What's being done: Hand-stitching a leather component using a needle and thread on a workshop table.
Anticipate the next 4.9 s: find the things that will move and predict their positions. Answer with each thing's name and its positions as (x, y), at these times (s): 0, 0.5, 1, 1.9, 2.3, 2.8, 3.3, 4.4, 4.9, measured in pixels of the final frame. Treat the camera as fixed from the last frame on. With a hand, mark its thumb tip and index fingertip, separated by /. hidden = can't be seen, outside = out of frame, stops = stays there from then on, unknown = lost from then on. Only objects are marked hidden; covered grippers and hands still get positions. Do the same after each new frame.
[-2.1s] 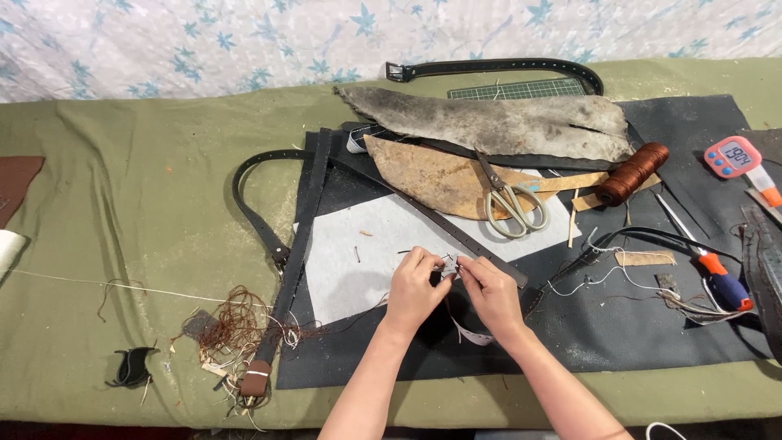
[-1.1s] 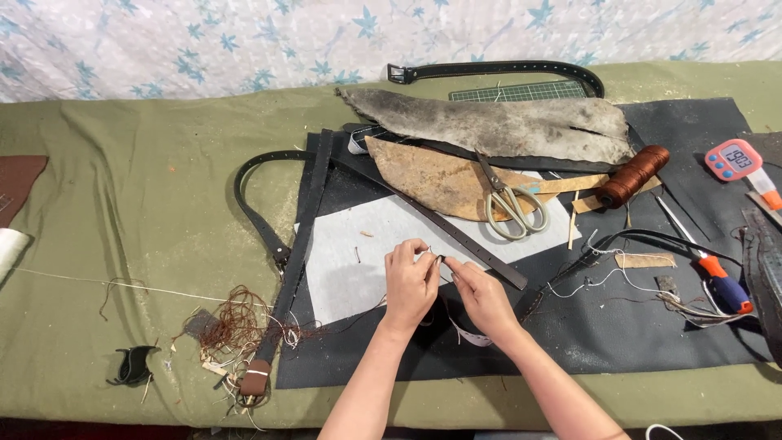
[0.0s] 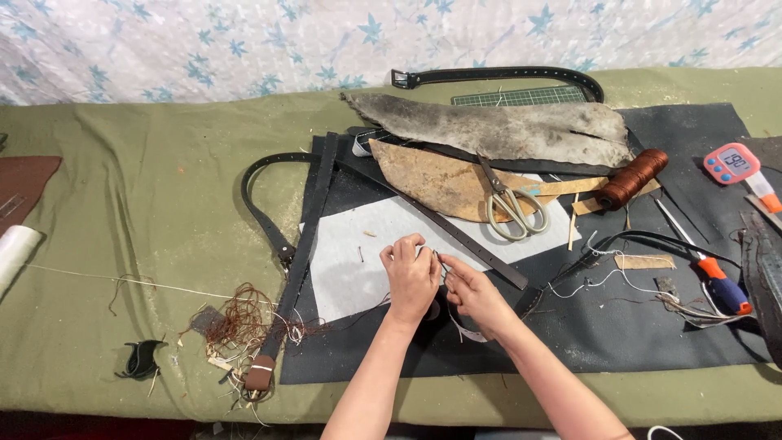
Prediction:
black leather strap with grey backing: (452, 318) (447, 308) (444, 309) (444, 306) (444, 305) (449, 299) stops
wooden-handled awl: (447, 275) (453, 270) (474, 314) hidden hidden (451, 274) (530, 278) stops
needle with brown thread: hidden hidden hidden hidden hidden hidden (437, 258) (460, 262) (459, 263)
left hand: (430, 255)/(426, 265) (442, 258)/(434, 265) (438, 258)/(433, 264) (440, 262)/(429, 266) (426, 255)/(423, 266) (433, 260)/(433, 264) (440, 260)/(441, 261) (449, 265)/(445, 270) (452, 267)/(448, 274)
right hand: (453, 279)/(440, 259) (459, 274)/(448, 258) (456, 277)/(445, 258) (457, 278)/(445, 262) (454, 286)/(438, 267) (456, 279)/(448, 257) (463, 266)/(462, 252) (468, 259)/(466, 263) (487, 255)/(488, 257)

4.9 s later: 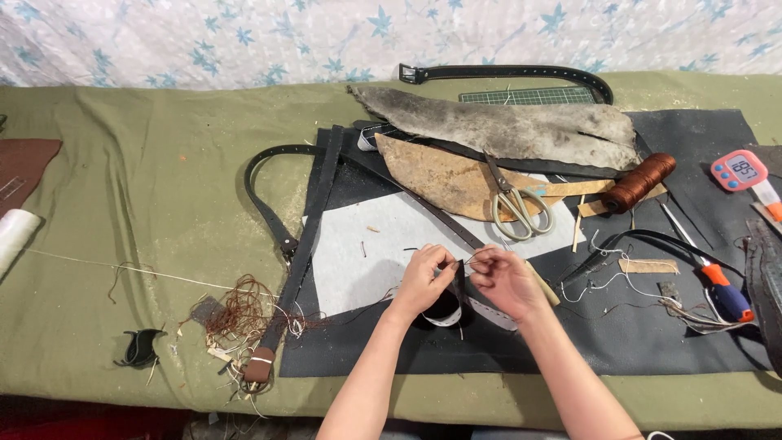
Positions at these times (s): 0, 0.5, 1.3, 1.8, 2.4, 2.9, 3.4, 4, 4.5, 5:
black leather strap with grey backing: (459, 298) (447, 292) (448, 291) (449, 292) (449, 294) (443, 293) stops
wooden-handled awl: (541, 285) (541, 285) (535, 282) (552, 264) (525, 287) (500, 308) (497, 311) (490, 311) stops
needle with brown thread: (468, 260) (578, 282) (632, 305) stops
left hand: (458, 264)/(453, 271) (438, 250)/(431, 261) (437, 256)/(438, 250) (442, 262)/(441, 247) (456, 275)/(456, 250) (458, 274)/(457, 265) (457, 272)/(457, 263) (452, 265)/(450, 253) stops
right hand: (493, 253)/(495, 255) outside (529, 269)/(538, 264) (541, 266)/(537, 250) (468, 269)/(467, 270) (474, 262)/(471, 268) (469, 271)/(467, 267) (473, 276)/(459, 256) (467, 284)/(456, 257) (465, 284)/(455, 257)

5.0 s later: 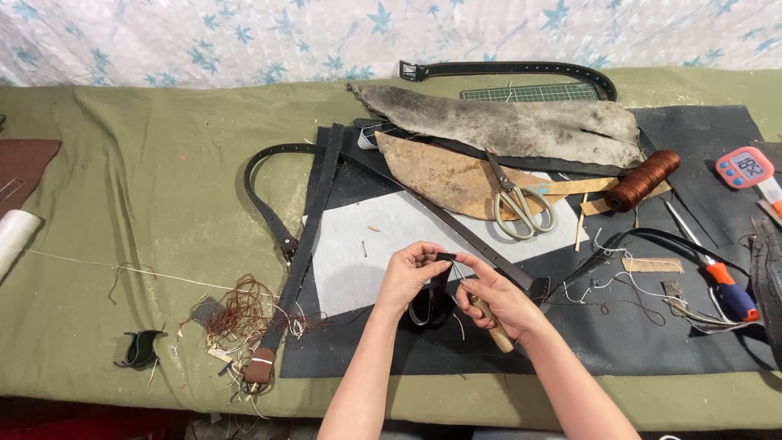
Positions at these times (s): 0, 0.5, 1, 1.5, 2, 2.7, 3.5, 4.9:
black leather strap with grey backing: (437, 291) (438, 292) (441, 291) (439, 298) (443, 300) (448, 305) (445, 304) (447, 289)
wooden-handled awl: (486, 314) (485, 314) (481, 309) (470, 298) (466, 303) (465, 300) (461, 292) (470, 294)
left hand: (452, 266)/(446, 252) (450, 267)/(446, 254) (450, 262)/(447, 255) (448, 249)/(449, 252) (458, 249)/(458, 256) (458, 259)/(459, 264) (455, 257)/(457, 261) (445, 252)/(444, 248)
right hand: (464, 283)/(454, 256) (463, 283)/(454, 257) (462, 278)/(453, 254) (460, 265)/(452, 243) (465, 262)/(460, 247) (463, 271)/(463, 254) (463, 271)/(463, 253) (464, 261)/(454, 256)

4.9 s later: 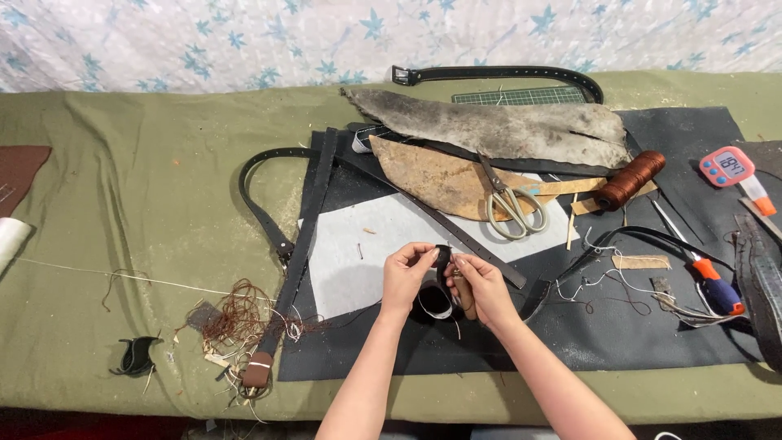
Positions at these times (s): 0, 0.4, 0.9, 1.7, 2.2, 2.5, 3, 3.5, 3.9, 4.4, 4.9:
black leather strap with grey backing: (442, 288) (436, 292) (417, 281) (420, 288) (418, 289) (419, 290) (428, 287) (432, 290) stops
wooden-handled awl: (464, 293) (464, 299) (471, 300) (464, 279) (464, 278) (463, 280) (473, 277) (480, 280) stops
needle with brown thread: (617, 303) (617, 303) (617, 303) (617, 303) (617, 303) (617, 303) (617, 303) (455, 259) (486, 246) (545, 231) (490, 268)
left hand: (440, 252)/(438, 249) (442, 255)/(445, 251) (415, 242)/(415, 247) (440, 255)/(438, 257) (440, 257)/(438, 255) (439, 260)/(437, 260) (442, 254)/(437, 256) (446, 256)/(442, 258) (447, 257)/(444, 257) stops
right hand: (458, 261)/(448, 257) (457, 263)/(447, 252) (460, 266)/(449, 255) (457, 269)/(449, 257) (456, 270)/(448, 258) (455, 271)/(447, 260) (458, 269)/(463, 261) (460, 261)/(460, 261) (507, 248)/(506, 233) (553, 228)/(560, 214) (496, 260)/(503, 257)

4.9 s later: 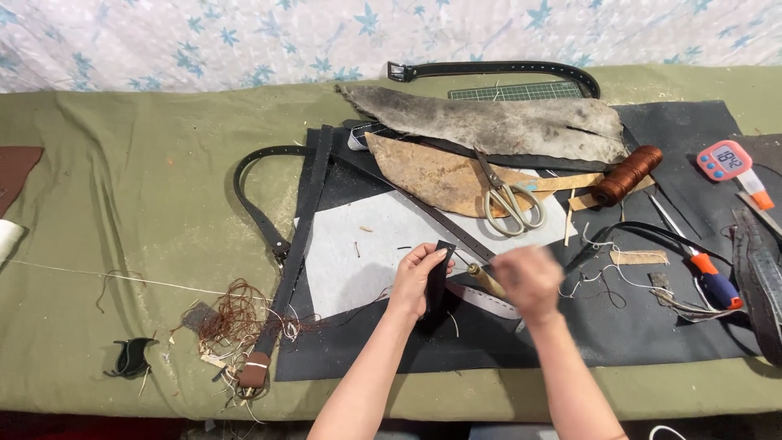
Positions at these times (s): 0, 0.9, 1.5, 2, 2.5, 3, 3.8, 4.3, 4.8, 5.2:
black leather strap with grey backing: (436, 286) (438, 293) (441, 294) (435, 291) (433, 291) (433, 292) (426, 291) (420, 292) (425, 288) (433, 269)
wooden-handled awl: (481, 277) (452, 293) (449, 282) (448, 277) (446, 271) (446, 270) (447, 267) (448, 265) stops
needle with brown thread: (489, 264) (606, 290) stops
left hand: (447, 252)/(447, 252) (444, 252)/(445, 261) (441, 254)/(443, 263) (436, 249)/(438, 258) (440, 249)/(442, 258) (444, 254)/(445, 258) (442, 253)/(443, 258) (432, 252)/(434, 255) (439, 253)/(424, 243) (441, 262)/(433, 254)
right hand: (495, 256)/(501, 253) (452, 270)/(443, 283) (454, 269)/(444, 271) (449, 267)/(440, 262) (453, 266)/(444, 255) (455, 266)/(449, 255) (451, 266)/(446, 256) (452, 265)/(445, 257) (456, 267)/(447, 252) (456, 267)/(446, 248)

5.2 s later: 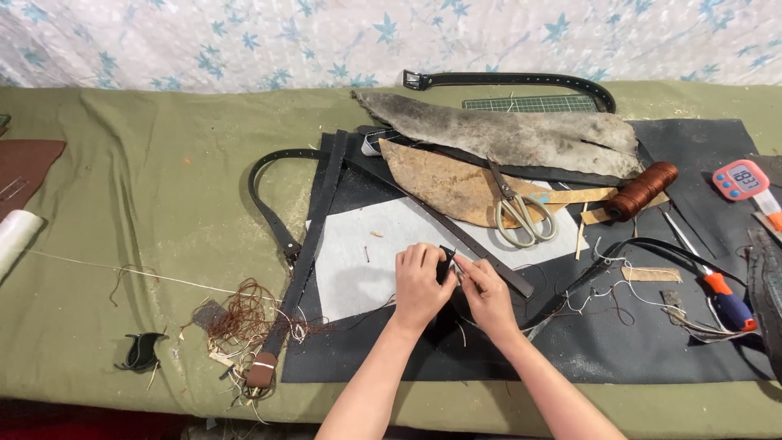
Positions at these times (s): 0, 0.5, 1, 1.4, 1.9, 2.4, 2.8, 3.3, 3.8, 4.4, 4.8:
black leather strap with grey backing: (442, 279) (442, 308) (434, 307) (442, 307) (451, 311) (453, 314) (448, 312) (454, 311) (453, 313) (450, 311) (441, 304)
wooden-handled awl: (459, 271) (466, 274) (465, 272) (477, 260) (532, 282) stops
needle with brown thread: (620, 306) (620, 306) (440, 253) (450, 260) (457, 264) (461, 264) (461, 261) (467, 264) (460, 265) (502, 271) (527, 280)
left hand: (450, 271)/(443, 263) (448, 256)/(450, 258) (426, 245)/(429, 247) (438, 253)/(439, 252) (453, 265)/(456, 263) (456, 267)/(458, 269) (449, 263)/(451, 265) (458, 268)/(459, 269) (456, 270)/(457, 271) (443, 262)/(444, 265) (420, 250)/(423, 254)
right hand: (465, 277)/(456, 258) (462, 274)/(458, 253) (463, 275)/(455, 250) (482, 260)/(476, 252) (459, 267)/(460, 266) (465, 267)/(464, 262) (471, 262)/(468, 260) (475, 259)/(473, 259) (463, 264)/(462, 266) (654, 270)/(617, 293) (771, 303)/(726, 320)

